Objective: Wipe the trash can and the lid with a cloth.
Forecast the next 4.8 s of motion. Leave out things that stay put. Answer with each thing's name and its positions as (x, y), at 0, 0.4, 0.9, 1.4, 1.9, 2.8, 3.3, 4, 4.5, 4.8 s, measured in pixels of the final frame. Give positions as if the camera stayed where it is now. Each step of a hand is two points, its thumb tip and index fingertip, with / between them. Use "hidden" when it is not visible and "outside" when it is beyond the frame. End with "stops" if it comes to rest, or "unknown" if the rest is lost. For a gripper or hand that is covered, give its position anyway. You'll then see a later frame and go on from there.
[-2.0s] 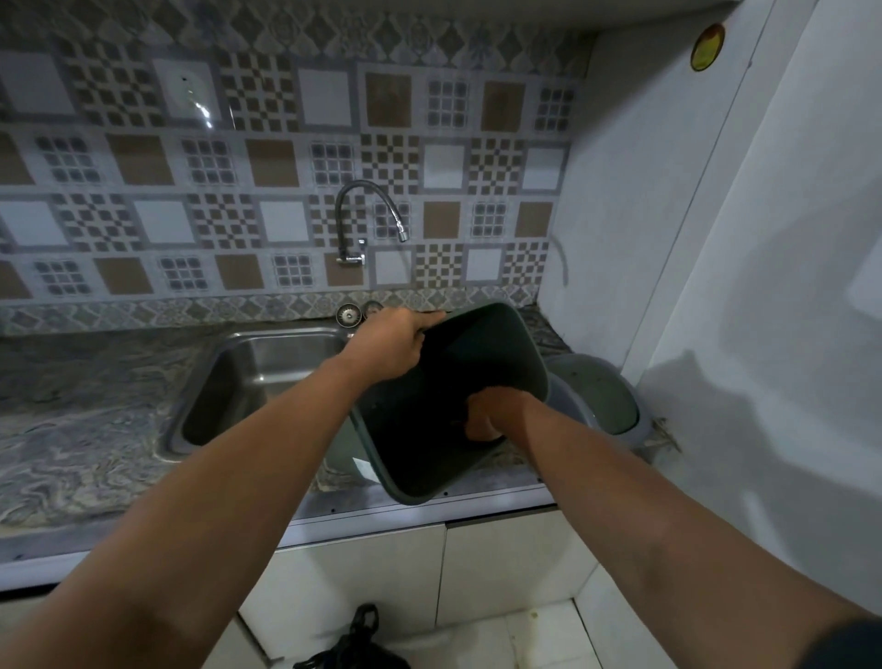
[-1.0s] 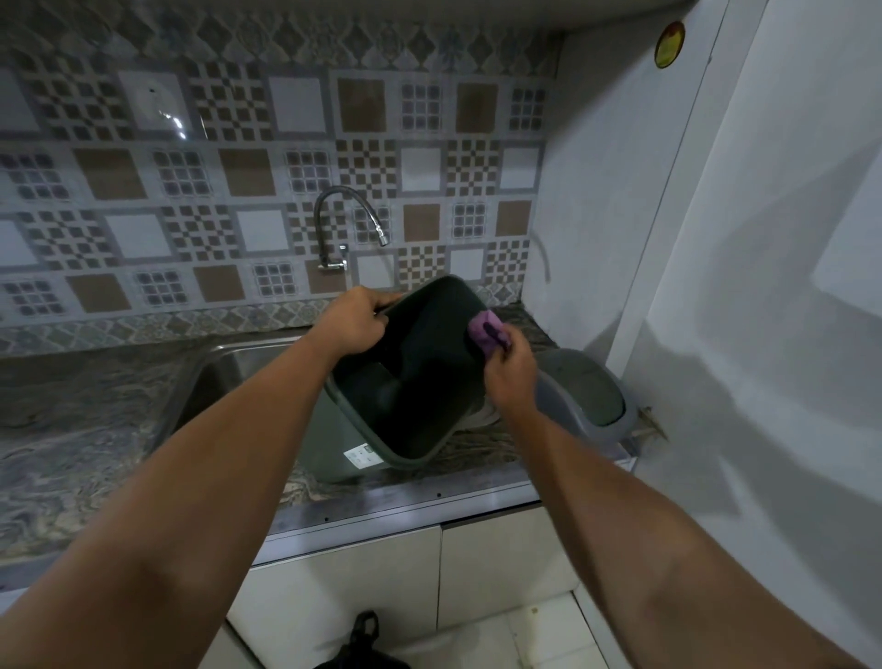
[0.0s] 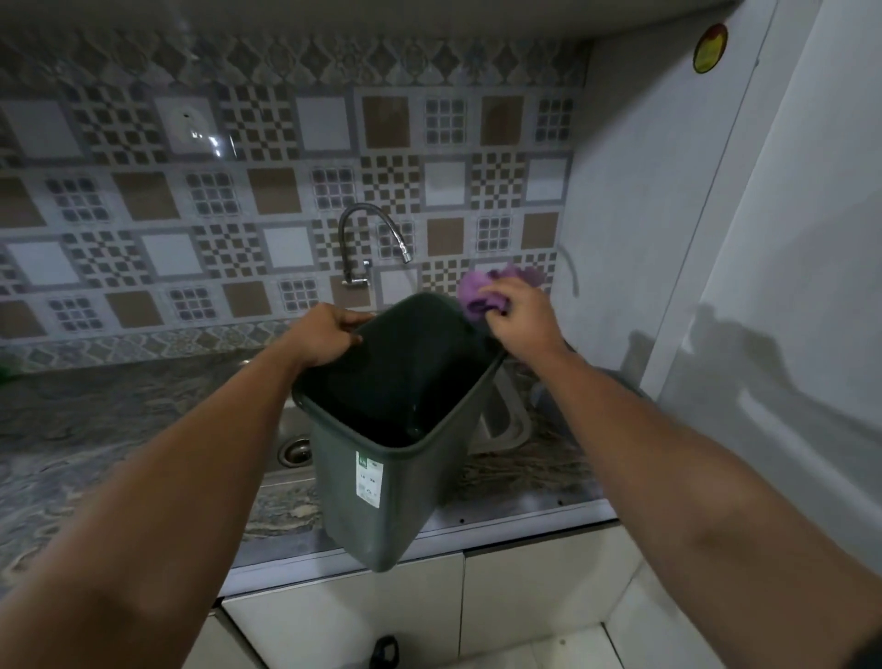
dark green trash can: (397, 414) (410, 409) (409, 408) (421, 406) (417, 415) (429, 403) (424, 400) (436, 416) (416, 404) (394, 372)
purple cloth: (489, 290) (472, 315) (467, 332) (458, 338) (448, 345) (446, 394) (444, 423) (448, 417) (450, 413) (499, 299)
left hand: (358, 340)/(377, 321) (394, 325)/(418, 308) (390, 331)/(419, 310) (394, 334)/(424, 315) (395, 338)/(415, 317) (387, 330)/(405, 311) (379, 344)/(399, 327) (395, 366)/(419, 354) (365, 364)/(388, 344) (340, 338)/(357, 326)
right hand: (489, 315)/(478, 296) (463, 362)/(466, 358) (468, 371)/(466, 366) (471, 435)/(480, 424) (460, 353)/(464, 337) (446, 422)/(449, 404) (462, 424)/(450, 414) (386, 472)/(402, 470) (458, 420)/(455, 404) (503, 313)/(508, 303)

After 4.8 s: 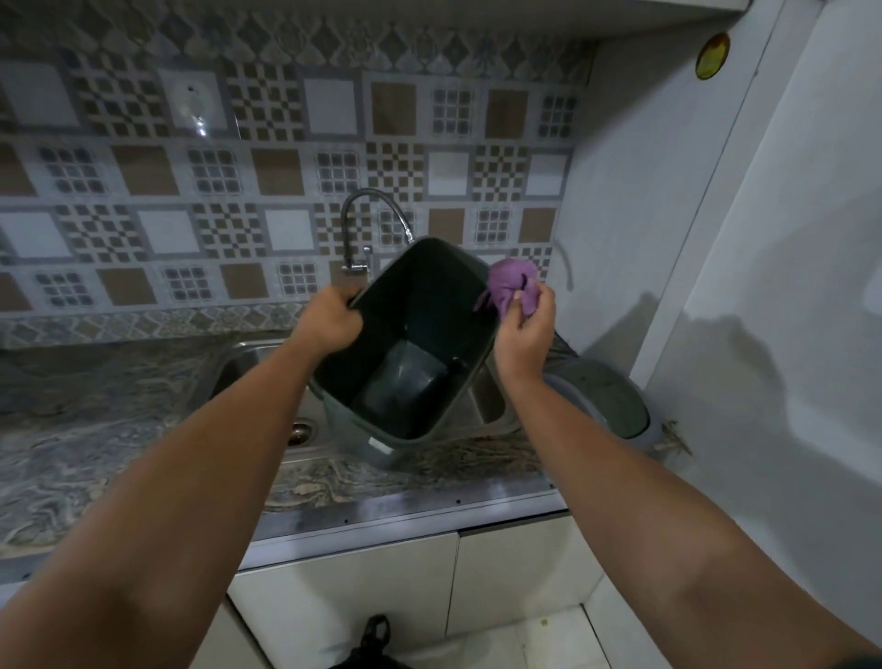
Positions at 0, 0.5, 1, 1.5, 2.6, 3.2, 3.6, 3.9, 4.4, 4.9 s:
dark green trash can: (407, 352) (409, 335) (455, 297) (522, 258) (539, 280) stops
gray and green swing lid: (601, 403) (601, 403) (601, 403) (601, 403) (601, 403) (601, 403) (595, 402) (588, 400) (586, 405) (558, 397)
purple cloth: (511, 284) (492, 349) (538, 375) (608, 253) (607, 227) (609, 319) (593, 357) (587, 358) (592, 362) (559, 356)
left hand: (358, 316)/(373, 306) (341, 313)/(354, 302) (379, 271)/(386, 263) (478, 230)/(474, 226) (517, 240)/(510, 236) (542, 342)/(540, 335) (582, 392)/(549, 354) (580, 386)/(547, 359) (575, 403)/(548, 381) (564, 415)/(527, 389)
right hand: (515, 298)/(520, 288) (482, 360)/(476, 363) (537, 376)/(531, 376) (582, 235)/(581, 253) (592, 230)/(605, 230) (614, 331)/(614, 314) (588, 366)/(585, 360) (585, 364)/(584, 365) (589, 371)/(589, 358) (566, 370)/(557, 352)

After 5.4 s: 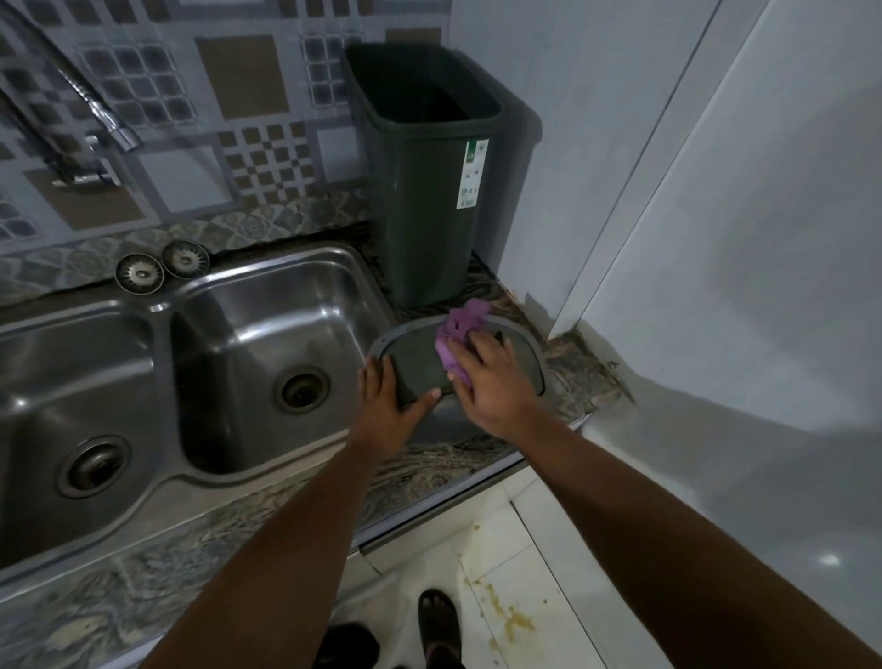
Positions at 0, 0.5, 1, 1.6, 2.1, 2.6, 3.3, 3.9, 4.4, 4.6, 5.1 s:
purple cloth: (460, 335) (481, 346) (519, 349) (480, 340) (472, 348) (481, 336) (432, 352) (434, 345) (405, 322) (374, 347) (398, 324)
left hand: (438, 392)/(382, 358) (438, 393)/(383, 356) (441, 405)/(387, 353) (413, 393)/(377, 365) (402, 394)/(384, 367) (406, 379)/(377, 367) (398, 382)/(409, 385) (390, 398)/(408, 393) (391, 393)/(409, 388) (390, 388)/(407, 383) (389, 378)/(408, 372)
right hand: (454, 377)/(454, 345) (470, 375)/(478, 361) (516, 363)/(530, 348) (492, 373)/(484, 343) (485, 371)/(484, 351) (491, 366)/(491, 345) (454, 372)/(448, 354) (453, 362)/(448, 345) (405, 328)/(402, 327) (396, 356)/(386, 352) (422, 333)/(410, 329)

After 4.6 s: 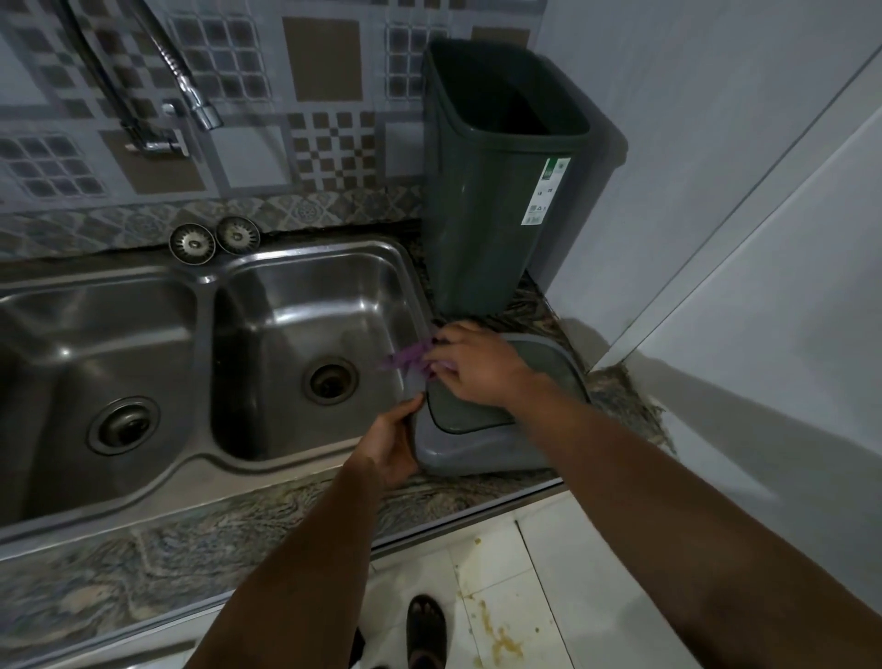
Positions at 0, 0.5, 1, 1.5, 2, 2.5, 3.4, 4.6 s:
gray and green swing lid: (493, 403) (494, 399) (497, 395) (512, 385) (516, 378) (487, 378) (474, 388) (498, 371)
purple cloth: (416, 357) (445, 337) (437, 392) (440, 399) (491, 394) (587, 414) (541, 328) hidden
left hand: (426, 401)/(443, 398) (426, 390)/(446, 387) (415, 383)/(447, 386) (417, 364)/(451, 370) (424, 372)/(454, 371) (411, 354)/(444, 366) (406, 355)/(416, 380) (462, 323)/(460, 318)
right hand: (438, 370)/(428, 363) (468, 351)/(456, 344) (479, 421)/(464, 406) (471, 439)/(461, 415) (511, 446)/(509, 409) (599, 410)/(599, 391) (542, 341)/(529, 326) (514, 271)/(494, 277)

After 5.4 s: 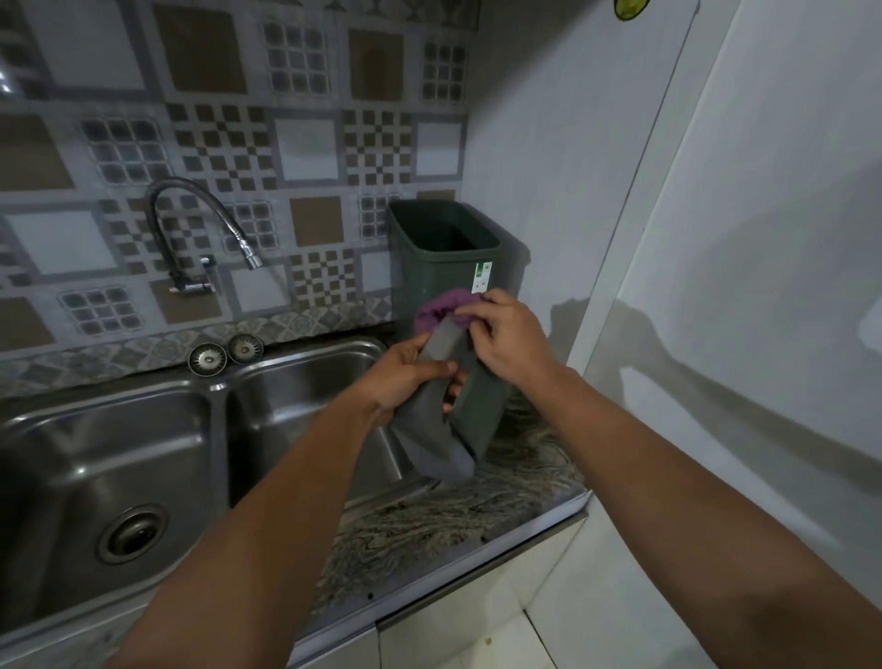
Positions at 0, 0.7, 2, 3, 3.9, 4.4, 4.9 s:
gray and green swing lid: (449, 400) (447, 422) (430, 408) (447, 353) (437, 358) (437, 383) (411, 374)
purple cloth: (445, 308) (462, 309) (475, 384) (532, 362) (527, 410) (540, 417) (515, 322)
left hand: (458, 368)/(461, 349) (408, 313)/(467, 357) (377, 340)/(419, 349) (378, 348)/(409, 328) (339, 362)/(364, 346) (353, 363)/(344, 393) (324, 368)/(331, 390)
right hand: (474, 323)/(461, 312) (452, 321)/(445, 316) (492, 356)/(487, 384) (511, 374)/(520, 357) (530, 346)/(511, 374) (522, 347)/(515, 367) (504, 332)/(499, 346)

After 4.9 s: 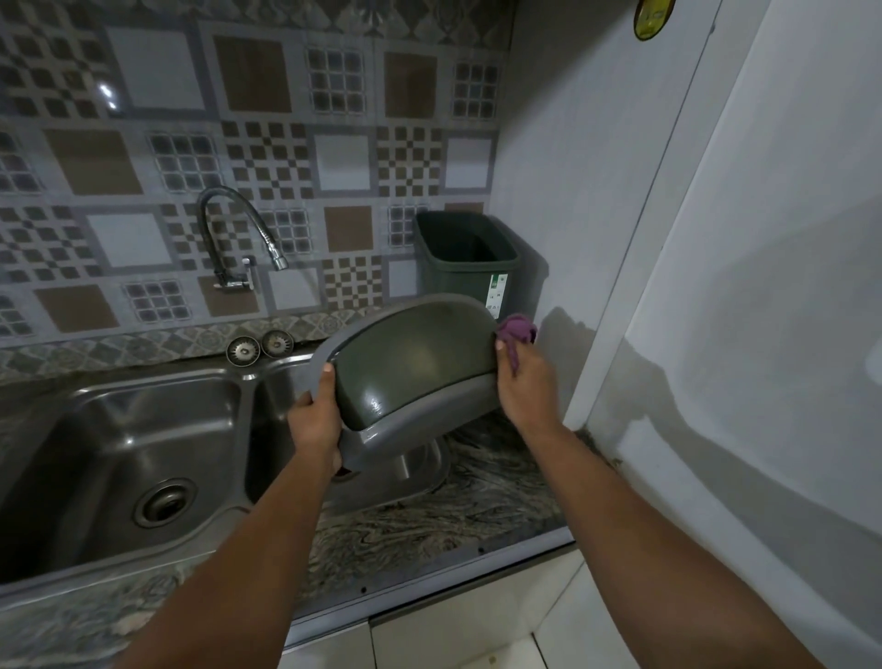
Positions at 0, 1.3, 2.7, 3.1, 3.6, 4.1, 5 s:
gray and green swing lid: (411, 377) (442, 421) (433, 406) (421, 402) (410, 402) (411, 389) (411, 331)
purple cloth: (515, 334) (384, 368) (420, 332) (524, 395) (542, 426) (525, 395) (488, 377)
left hand: (329, 364)/(337, 386) (355, 395)/(359, 406) (406, 384)/(378, 359) (379, 381)/(354, 355) (313, 361)/(315, 362) (307, 371)/(318, 389) (336, 377)/(366, 389)
right hand: (503, 343)/(498, 356) (399, 387)/(395, 366) (422, 341)/(413, 324) (512, 366)/(498, 365) (544, 399)/(534, 394) (534, 362)/(519, 357) (488, 364)/(495, 344)

